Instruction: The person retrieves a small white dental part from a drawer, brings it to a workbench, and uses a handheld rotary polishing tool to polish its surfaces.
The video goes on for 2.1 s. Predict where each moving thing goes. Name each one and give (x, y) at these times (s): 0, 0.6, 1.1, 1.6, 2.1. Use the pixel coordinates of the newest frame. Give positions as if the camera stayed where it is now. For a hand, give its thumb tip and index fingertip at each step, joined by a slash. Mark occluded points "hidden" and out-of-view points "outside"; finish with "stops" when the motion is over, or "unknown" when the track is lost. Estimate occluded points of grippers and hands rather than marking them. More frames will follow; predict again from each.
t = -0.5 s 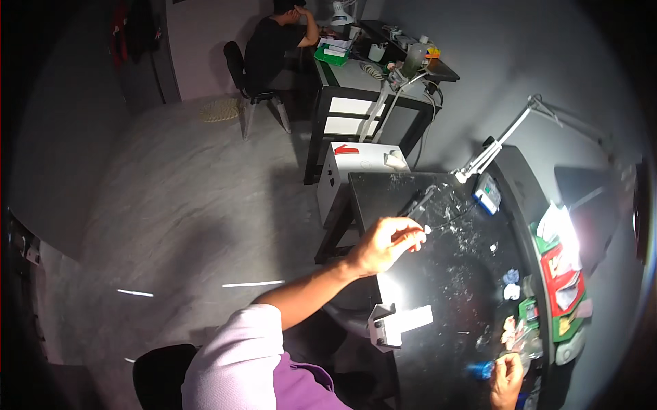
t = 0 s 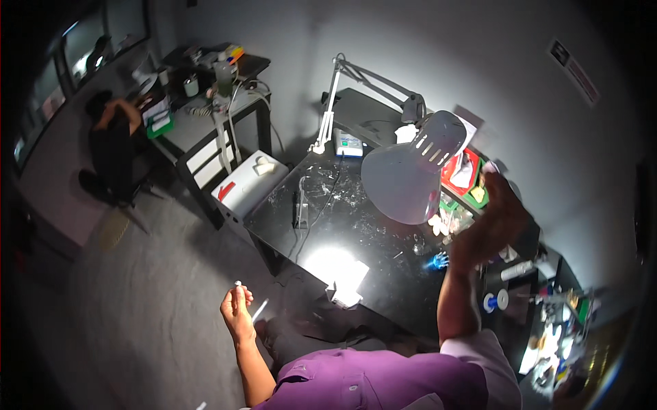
small white dental part: (238, 284) (118, 278) (139, 209) (156, 136) (159, 111)
left hand: (239, 286)/(247, 289) (119, 280)/(124, 283) (138, 211)/(143, 215) (154, 135)/(157, 140) (158, 111)/(157, 114)
right hand: (498, 198)/(496, 181) (488, 140)/(493, 141) (527, 172)/(524, 176) unknown

